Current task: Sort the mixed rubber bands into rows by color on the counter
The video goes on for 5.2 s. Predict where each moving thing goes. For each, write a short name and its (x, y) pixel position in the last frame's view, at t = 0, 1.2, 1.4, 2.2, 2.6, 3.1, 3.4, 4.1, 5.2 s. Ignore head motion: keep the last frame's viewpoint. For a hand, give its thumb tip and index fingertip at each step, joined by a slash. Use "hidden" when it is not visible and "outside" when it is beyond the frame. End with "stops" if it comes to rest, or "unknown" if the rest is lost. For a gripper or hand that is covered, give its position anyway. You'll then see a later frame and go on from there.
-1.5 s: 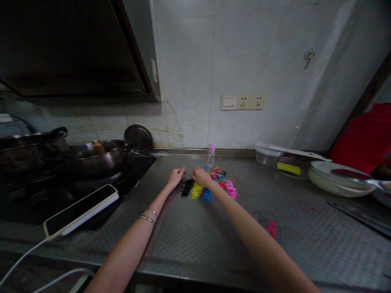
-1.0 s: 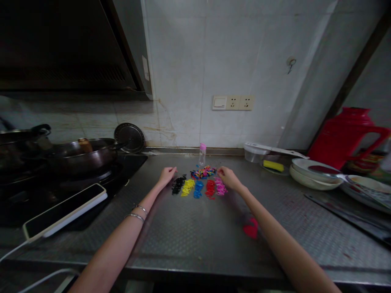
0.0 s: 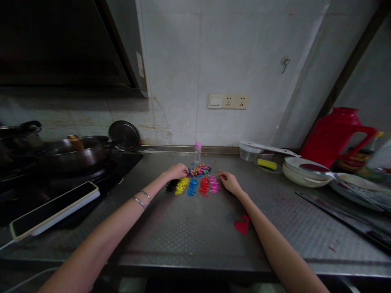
red rubber band: hidden hidden hidden hidden hidden hidden (210, 171) (213, 163) (205, 174)
left hand: (187, 175)/(189, 175) (200, 174)/(202, 176) (202, 177)/(203, 178) (171, 159)/(174, 165) (170, 160)/(173, 166) (170, 160)/(174, 166) (170, 160)/(174, 166) (169, 160)/(173, 166) (172, 162)/(174, 167)
right hand: (223, 178)/(218, 177) (222, 178)/(218, 177) (222, 177)/(217, 177) (223, 177)/(218, 177) (218, 170)/(215, 169) (213, 171)/(210, 168) (212, 171)/(210, 168) (216, 166)/(214, 163) (206, 174)/(202, 173)

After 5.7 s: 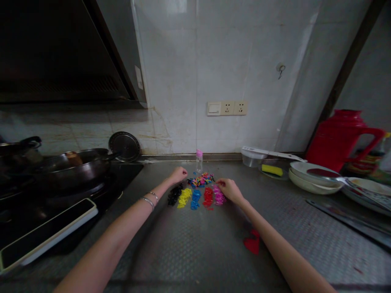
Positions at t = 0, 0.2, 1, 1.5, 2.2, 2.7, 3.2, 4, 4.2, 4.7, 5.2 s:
blue rubber band: hidden hidden (193, 176) (192, 178) (197, 190) hidden hidden hidden hidden hidden hidden
left hand: (186, 176)/(188, 177) (190, 174)/(193, 175) (193, 172)/(193, 174) (190, 177)/(191, 178) (197, 190)/(198, 191) (174, 174)/(174, 179) stops
right hand: (221, 185)/(216, 184) (221, 186)/(216, 185) (225, 184)/(220, 183) (226, 184)/(222, 183) (226, 185)/(222, 183) (226, 185)/(222, 184) (210, 185)/(204, 183) (205, 184)/(201, 183) (205, 182)/(200, 180) (205, 184)/(200, 183) (206, 178)/(201, 175)

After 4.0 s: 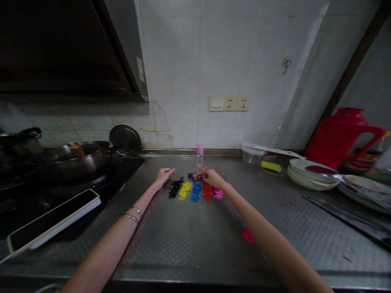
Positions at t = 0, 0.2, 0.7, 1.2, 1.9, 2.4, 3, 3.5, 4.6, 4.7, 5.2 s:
black rubber band: hidden hidden hidden (203, 168) (196, 167) (184, 170) hidden hidden hidden hidden hidden
pink rubber band: hidden hidden hidden hidden hidden hidden hidden hidden hidden (190, 177) (199, 172)
left hand: (175, 169)/(175, 174) (175, 169)/(175, 173) (175, 169)/(175, 174) (175, 169)/(175, 174) (175, 169)/(175, 174) (176, 169)/(175, 174) (175, 169)/(175, 174) (175, 169)/(175, 174) (189, 178)/(189, 179) (189, 178)/(189, 179) (199, 173)/(200, 174)
right hand: (205, 178)/(201, 177) (205, 176)/(200, 174) (205, 178)/(200, 177) (206, 173)/(201, 169) (201, 172)/(196, 168) (188, 174)/(183, 170) (189, 175)/(186, 171) (220, 177)/(216, 174) (224, 178)/(220, 177) stops

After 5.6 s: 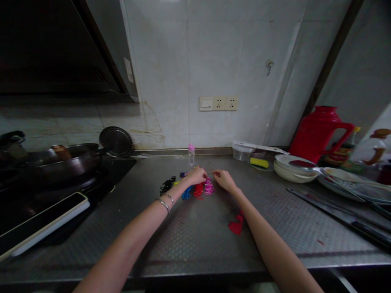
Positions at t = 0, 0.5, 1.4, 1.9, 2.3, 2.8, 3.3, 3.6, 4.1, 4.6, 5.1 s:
right hand: (215, 176)/(212, 174) (216, 177)/(212, 175) (213, 171)/(210, 170) (207, 169)/(204, 166) (206, 169)/(205, 169) (210, 168)/(208, 169) (206, 168)/(206, 169) (208, 168)/(207, 169) (210, 174)/(208, 176) (213, 177)/(209, 177) (212, 176)/(209, 175)

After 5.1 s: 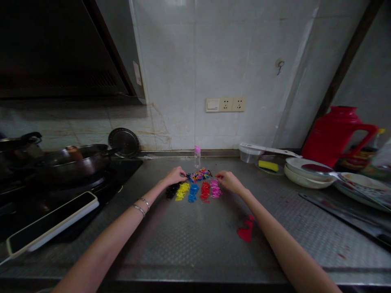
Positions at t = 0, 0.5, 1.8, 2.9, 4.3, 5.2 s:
left hand: (186, 178)/(186, 177) (182, 175)/(184, 175) (170, 173)/(170, 170) (169, 173)/(170, 170) (168, 174)/(170, 170) (170, 175)/(172, 173)
right hand: (219, 179)/(215, 178) (219, 180)/(215, 179) (202, 174)/(200, 173) (190, 170)/(189, 172) (186, 173)/(183, 172) (217, 177)/(211, 176)

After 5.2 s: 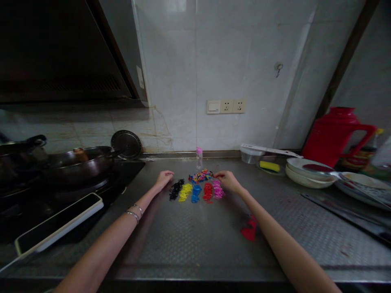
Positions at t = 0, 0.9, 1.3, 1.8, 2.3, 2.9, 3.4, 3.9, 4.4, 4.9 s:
black rubber band: hidden (189, 176) (190, 169) (190, 170) (192, 170) (192, 170) (180, 176) (177, 181) hidden hidden
left hand: (173, 176)/(175, 174) (187, 176)/(189, 177) (187, 169)/(189, 169) (188, 171)/(189, 172) (191, 171)/(192, 172) (191, 171)/(192, 172) (179, 176)/(180, 177) (175, 181)/(178, 182) (178, 177)/(179, 177) (190, 182)/(194, 181)
right hand: (220, 178)/(214, 177) (221, 180)/(215, 180) (222, 180)/(216, 180) (217, 179)/(212, 178) (196, 175)/(197, 176) (194, 173)/(194, 176) (209, 177)/(209, 177) (213, 183)/(210, 182) (214, 179)/(212, 179) (214, 179)/(211, 179)

